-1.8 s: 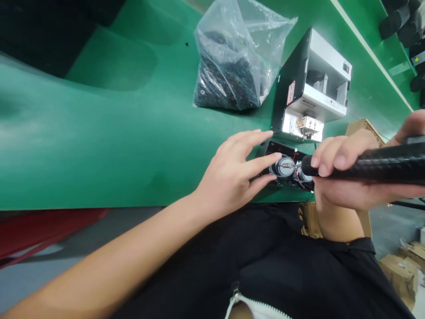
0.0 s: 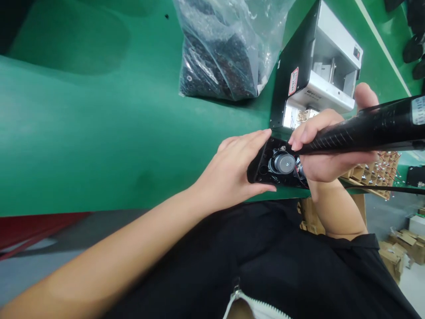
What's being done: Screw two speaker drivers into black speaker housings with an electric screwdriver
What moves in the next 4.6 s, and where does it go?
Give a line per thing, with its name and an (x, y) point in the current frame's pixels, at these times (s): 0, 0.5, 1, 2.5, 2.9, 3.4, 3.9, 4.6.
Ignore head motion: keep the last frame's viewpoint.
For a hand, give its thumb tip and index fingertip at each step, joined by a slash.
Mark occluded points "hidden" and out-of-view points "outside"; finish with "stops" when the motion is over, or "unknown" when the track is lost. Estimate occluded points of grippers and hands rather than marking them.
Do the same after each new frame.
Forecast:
black electric screwdriver: (369, 129) (364, 127) hidden outside outside (369, 179) (359, 172) (364, 168)

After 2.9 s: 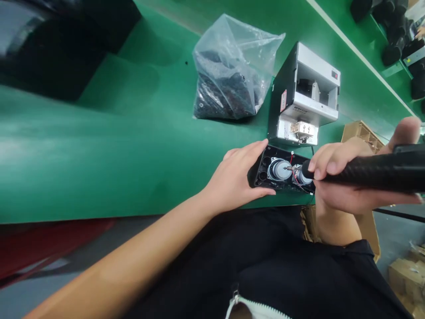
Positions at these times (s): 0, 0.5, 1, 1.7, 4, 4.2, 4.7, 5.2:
black electric screwdriver: (375, 171) (337, 171) (334, 167) (336, 163) (329, 188) (325, 189) (331, 226) (329, 207)
left hand: (275, 192)/(267, 141) (278, 193)/(269, 140) (278, 194)/(269, 140) (275, 202)/(268, 140) (271, 190)/(271, 145) stops
right hand: outside/(399, 140) (348, 206)/(308, 147) (331, 202)/(281, 182) (379, 187)/(327, 134) (339, 222)/(294, 181) (339, 227)/(292, 184) (281, 205)/(285, 201) (276, 198)/(280, 158)

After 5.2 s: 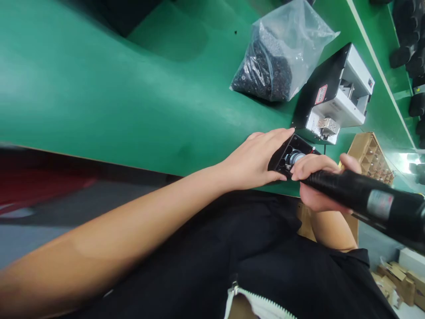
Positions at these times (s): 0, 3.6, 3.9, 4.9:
black electric screwdriver: (359, 195) (373, 151) (403, 164) (374, 152)
black speaker housing with two drivers: (297, 159) outside stops
right hand: (309, 179)/(313, 146) (388, 155)/(370, 132) (419, 170)/(400, 141) (391, 157)/(366, 139)

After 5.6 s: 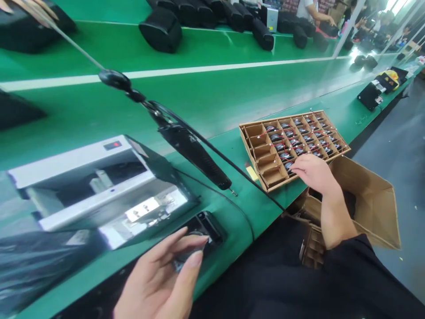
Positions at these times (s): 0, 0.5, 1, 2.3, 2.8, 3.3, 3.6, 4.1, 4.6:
silver speaker driver with red wire: (292, 167) (296, 168) (185, 275) (158, 297) outside outside (124, 306) (142, 294) (141, 296)
silver speaker driver with red wire: hidden hidden (287, 155) hidden (204, 262) outside (188, 254) (202, 245) (195, 251)
right hand: (284, 177)/(282, 174) (297, 174)/(295, 175) (281, 160)/(281, 148) unknown

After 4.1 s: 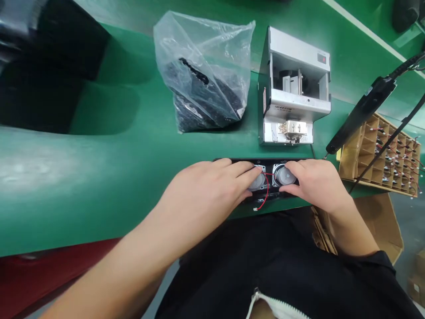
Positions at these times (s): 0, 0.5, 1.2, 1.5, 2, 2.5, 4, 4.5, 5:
black electric screwdriver: (362, 113) (362, 113) (362, 113) (362, 113) (362, 113) (362, 113) (377, 169) (390, 137) (381, 104)
black speaker housing: (260, 180) (260, 180) (260, 180) (260, 180) (260, 180) (260, 180) (260, 180) (260, 180) (230, 177)
silver speaker driver with red wire: (256, 177) (253, 178) (252, 178) (253, 178) (253, 178) (252, 179) (253, 178) (253, 176) (227, 175)
left hand: (246, 183)/(258, 174) (245, 183)/(250, 177) (245, 183)/(249, 176) (245, 186)/(250, 176) (245, 183)/(251, 173) (243, 182)/(250, 174) (242, 181)/(252, 173) (241, 183)/(257, 176) (214, 174)/(222, 160)
right hand: (280, 189)/(290, 176) (288, 183)/(280, 172) (286, 184)/(278, 174) (286, 184)/(276, 171) (287, 181)/(277, 172) (289, 186)/(278, 171) outside (424, 153)/outside (250, 120)/(273, 66)

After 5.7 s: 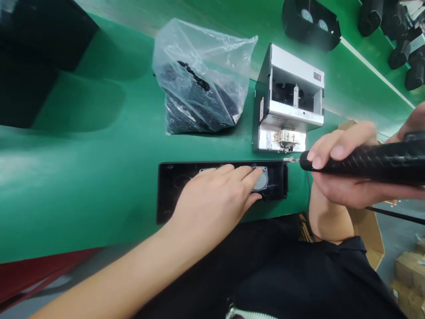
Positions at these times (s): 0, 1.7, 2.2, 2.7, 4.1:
black electric screwdriver: (375, 162) hidden (371, 149) hidden (341, 197)
black speaker housing: (222, 188) (219, 185) (224, 185) (244, 188) (242, 185)
silver speaker driver with red wire: (258, 178) (260, 178) (261, 178) (274, 182) (275, 180)
left hand: (251, 188)/(258, 172) (251, 183)/(253, 182) (251, 187)/(255, 178) (263, 187)/(269, 181) (267, 189)/(267, 185)

